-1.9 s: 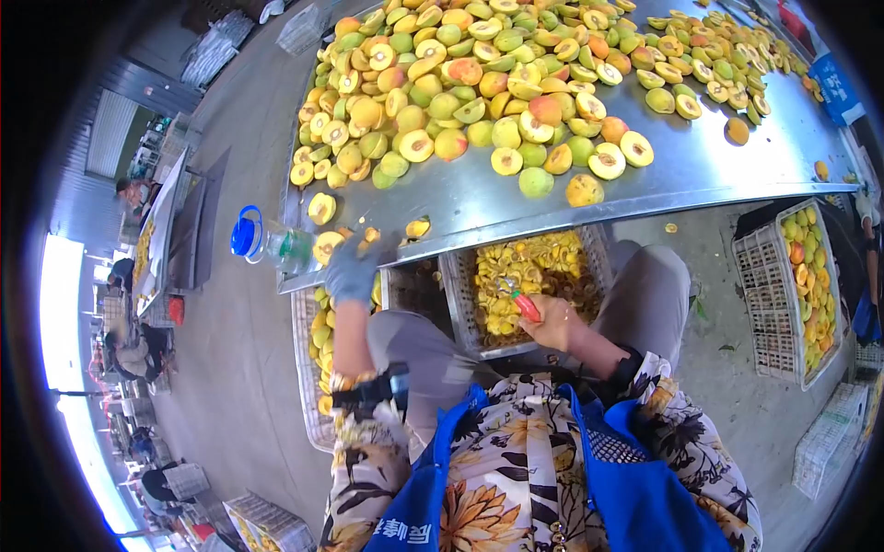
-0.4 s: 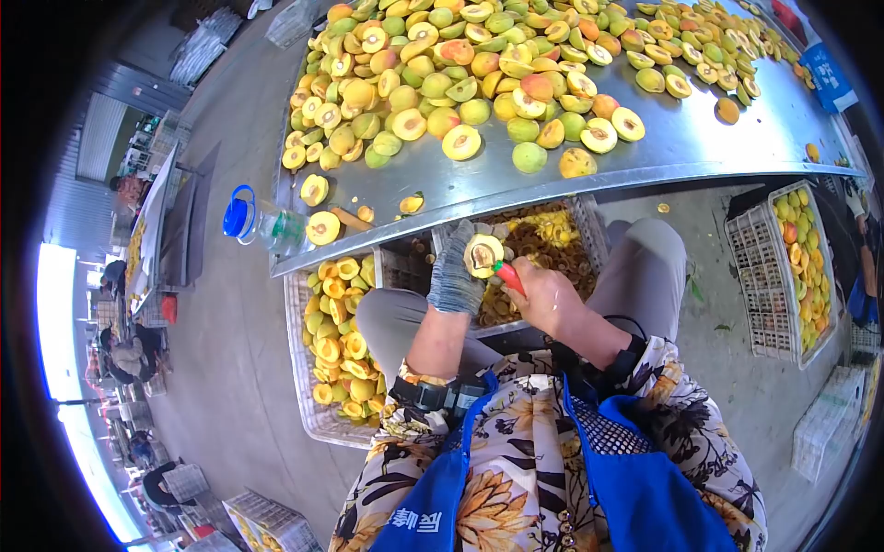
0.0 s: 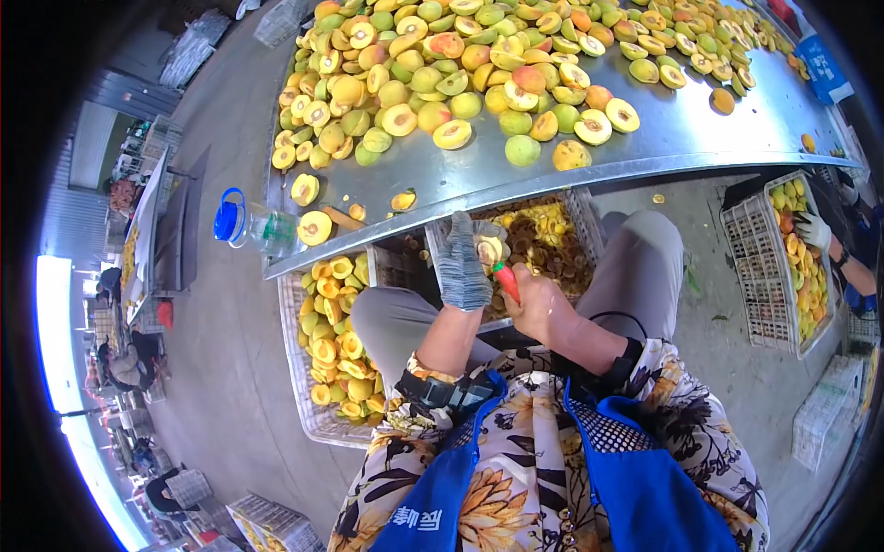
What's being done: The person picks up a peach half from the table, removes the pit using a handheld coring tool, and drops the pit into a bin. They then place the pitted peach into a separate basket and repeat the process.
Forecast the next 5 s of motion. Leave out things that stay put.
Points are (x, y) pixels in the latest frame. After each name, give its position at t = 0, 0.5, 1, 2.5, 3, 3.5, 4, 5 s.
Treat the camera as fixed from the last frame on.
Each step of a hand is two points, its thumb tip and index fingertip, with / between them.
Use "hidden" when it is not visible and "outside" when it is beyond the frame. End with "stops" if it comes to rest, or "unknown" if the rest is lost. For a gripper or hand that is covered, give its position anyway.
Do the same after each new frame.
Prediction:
red-handled coring tool: (506, 279) (492, 292) (519, 273) (487, 267) (482, 274) (473, 282) (452, 279) (494, 248)
yellow peach half: (452, 134) (452, 134) (452, 134) (466, 234) (461, 245) (463, 253) (412, 259) hidden
left hand: (454, 217)/(476, 222) (461, 226)/(466, 220) (364, 220)/(338, 218) (441, 216)/(453, 212) (449, 220)/(453, 214) (452, 225)/(460, 227) (387, 235)/(402, 238) (361, 161)/(380, 161)
right hand: (508, 295)/(516, 279) (486, 318)/(480, 318) (515, 293)/(523, 282) (488, 283)/(494, 266) (489, 289)/(486, 277) (468, 313)/(461, 305) (451, 310)/(441, 307) (487, 263)/(495, 241)

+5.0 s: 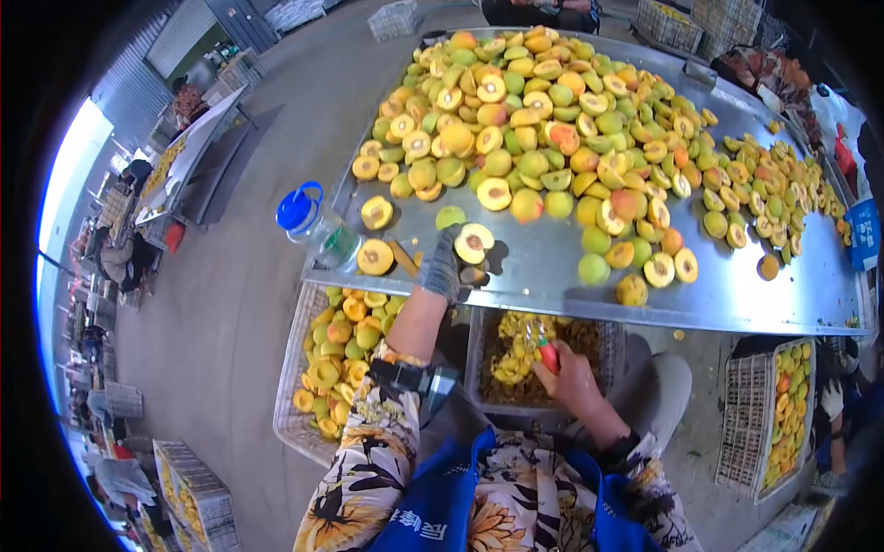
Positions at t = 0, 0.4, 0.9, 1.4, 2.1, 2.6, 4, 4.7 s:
red-handled coring tool: (547, 355) (528, 354) (533, 371) (537, 367) (544, 372) (537, 373) (514, 398) (541, 387)
pale yellow peach half: (474, 243) (512, 323) (522, 341) (523, 342) (535, 342) (519, 346) (509, 367) hidden
left hand: (455, 223)/(471, 229) (488, 289)/(510, 297) (513, 316)/(523, 310) (522, 306)/(529, 310) (525, 308)/(532, 311) (527, 313)/(535, 330) (512, 347)/(518, 347) (371, 361)/(363, 358)
right hand: (536, 365)/(549, 348) (521, 366)/(535, 357) (532, 382)/(542, 371) (530, 380)/(540, 372) (542, 384)/(551, 375) (531, 389)/(536, 377) (506, 421)/(502, 416) (537, 394)/(543, 387)

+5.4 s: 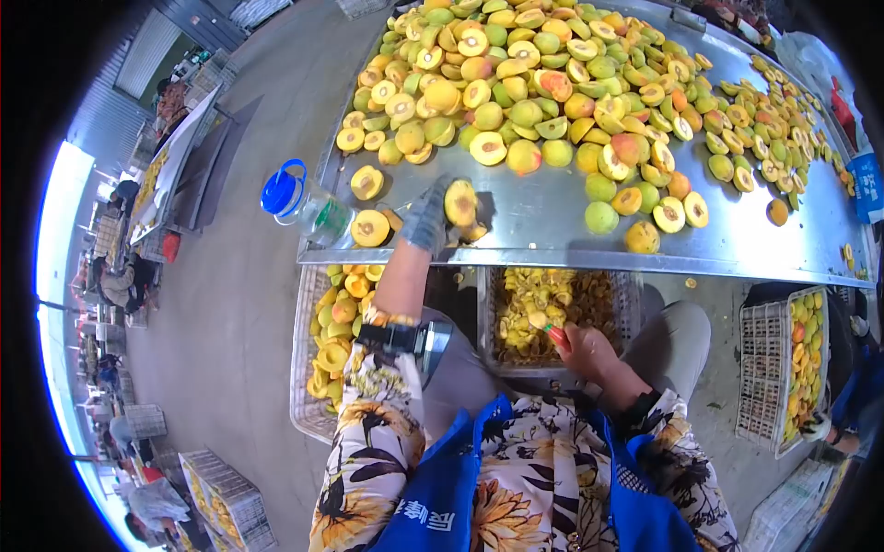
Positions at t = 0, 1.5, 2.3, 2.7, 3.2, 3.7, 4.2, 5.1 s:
red-handled coring tool: (557, 335) (567, 333) (548, 362) (538, 361) (534, 347) (557, 338) (583, 305) (543, 317)
green-skinned peach half: (461, 203) (520, 319) (531, 340) (525, 337) (523, 304) hidden hidden hidden
yellow peach half: (488, 148) (488, 148) (488, 148) (488, 148) (488, 148) (488, 148) (476, 165) (510, 278)
left hand: (445, 176)/(466, 187) (508, 292)/(530, 293) (532, 288)/(552, 313) (521, 291)/(538, 308) (491, 268)/(518, 273) (432, 214)/(393, 192) (487, 159)/(459, 154) (481, 253)/(504, 246)
right hand: (558, 345)/(567, 337) (560, 349)/(571, 340) (549, 373)/(551, 363) (539, 375)/(539, 369) (527, 383)/(513, 377) (559, 349)/(565, 341) (572, 313)/(579, 306) (529, 330)/(547, 306)

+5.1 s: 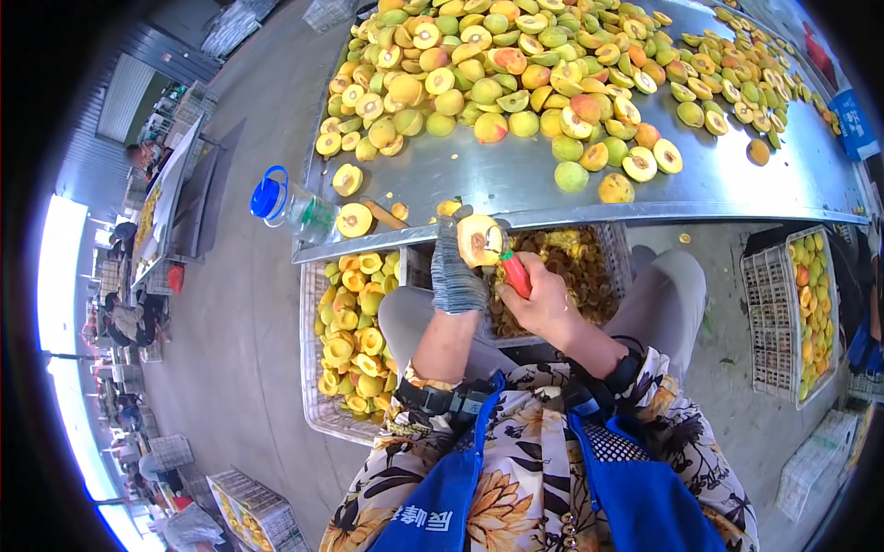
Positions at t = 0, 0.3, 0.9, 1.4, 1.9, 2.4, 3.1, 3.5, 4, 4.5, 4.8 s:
red-handled coring tool: (515, 272) (526, 287) (516, 300) (548, 308) (571, 294) (535, 229) (514, 289) (526, 306) (521, 297) (511, 308) (506, 303)
yellow peach half: (479, 240) (509, 250) (510, 266) (348, 311) hidden hidden hidden hidden hidden hidden hidden
red-blushed peach half: (490, 128) (490, 128) (490, 128) (490, 128) (497, 124) (501, 243) (490, 256) (506, 275) (511, 265) (504, 279) (503, 273)
left hand: (446, 218)/(469, 211) (482, 233)/(492, 219) (499, 241)/(508, 237) (371, 296)/(354, 294) (510, 135)/(494, 115) (494, 190)/(509, 205) (449, 229)/(476, 225) (499, 220)/(522, 245) (497, 237)/(501, 233) (499, 251)/(513, 251) (491, 248)/(499, 244)
right hand: (502, 285)/(519, 261) (520, 302)/(531, 288) (509, 331)/(500, 325) (546, 327)/(546, 308) (566, 309)/(575, 290) (519, 244)/(534, 214) (504, 306)/(519, 291) (526, 318)/(528, 305) (515, 314)/(515, 306) (503, 337)/(497, 332) (498, 334)/(487, 329)

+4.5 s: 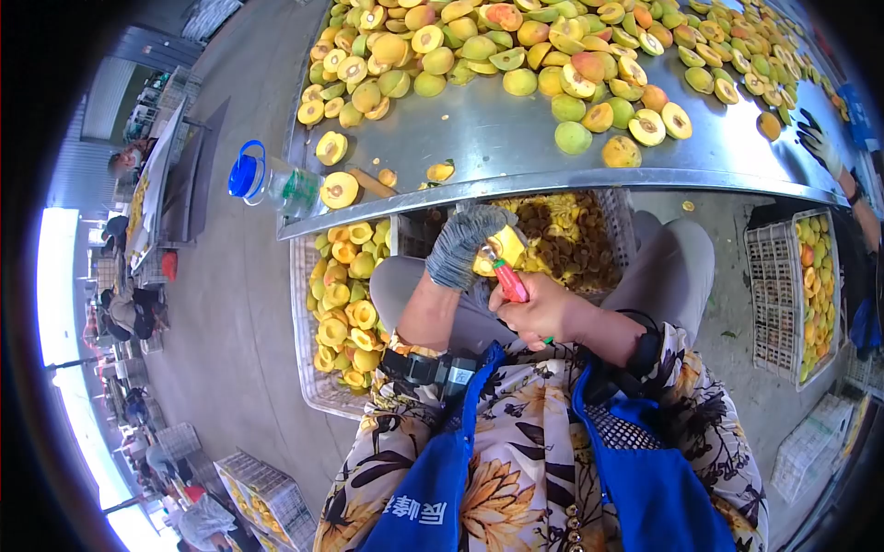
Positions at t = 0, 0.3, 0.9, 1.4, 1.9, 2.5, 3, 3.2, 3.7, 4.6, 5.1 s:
red-handled coring tool: (510, 282) (504, 276) (486, 301) (547, 279) (605, 260) (555, 202) (530, 254) (535, 260) (523, 262) (523, 250) (532, 266)
red-blushed peach half: (501, 250) (499, 242) (485, 249) (338, 274) hidden hidden hidden hidden hidden hidden hidden
green-skinned peach half: (573, 137) (573, 137) (573, 137) (573, 137) (580, 133) (521, 216) (502, 219) (518, 222) (497, 230) (483, 222) (518, 230)
left hand: (496, 219)/(511, 218) (487, 215)/(495, 211) (478, 221)/(496, 220) (361, 266)/(337, 260) (589, 142)/(573, 121) (504, 188)/(528, 197) (468, 194)/(494, 190) (492, 202)/(506, 193) (483, 177)/(509, 191) (450, 196)/(480, 194) (500, 196)/(504, 196)
right hand: (502, 314)/(495, 309) (496, 311)/(483, 305) (481, 339)/(467, 334) (549, 295)/(552, 273) (596, 276)/(608, 253) (523, 220)/(531, 211) (518, 274)/(532, 257) (523, 277)/(536, 261) (523, 280)/(529, 261) (506, 266)/(521, 246) (525, 286)/(531, 271)

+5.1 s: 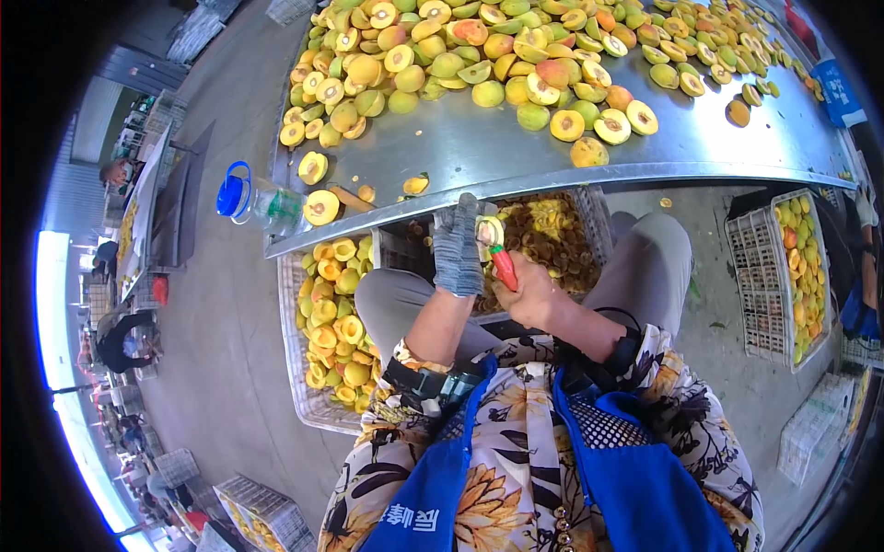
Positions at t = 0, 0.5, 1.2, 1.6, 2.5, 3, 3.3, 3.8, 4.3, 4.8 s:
red-handled coring tool: (504, 266) (496, 275) (499, 269) (499, 280) (495, 294) (489, 295) (502, 281) (496, 285) (495, 296) (493, 296)
green-skinned peach half: (489, 233) (470, 249) (481, 237) (482, 250) (475, 261) (477, 260) (477, 252) (475, 255) (475, 265) (478, 267)
left hand: (469, 201)/(473, 202) (464, 209)/(480, 214) (456, 205)/(461, 206) (475, 210)/(479, 215) (456, 230)/(472, 241) (461, 230)/(479, 247) (453, 219)/(472, 231) (453, 222)/(467, 232) (450, 231)/(467, 238) (459, 232)/(479, 248)
right hand: (498, 286)/(503, 271) (490, 296)/(487, 286) (496, 287)/(500, 275) (500, 298)/(497, 289) (493, 318)/(491, 306) (479, 328)/(479, 320) (491, 304)/(497, 285) (497, 295)/(505, 283) (495, 309)/(500, 297) (492, 326)/(487, 318)

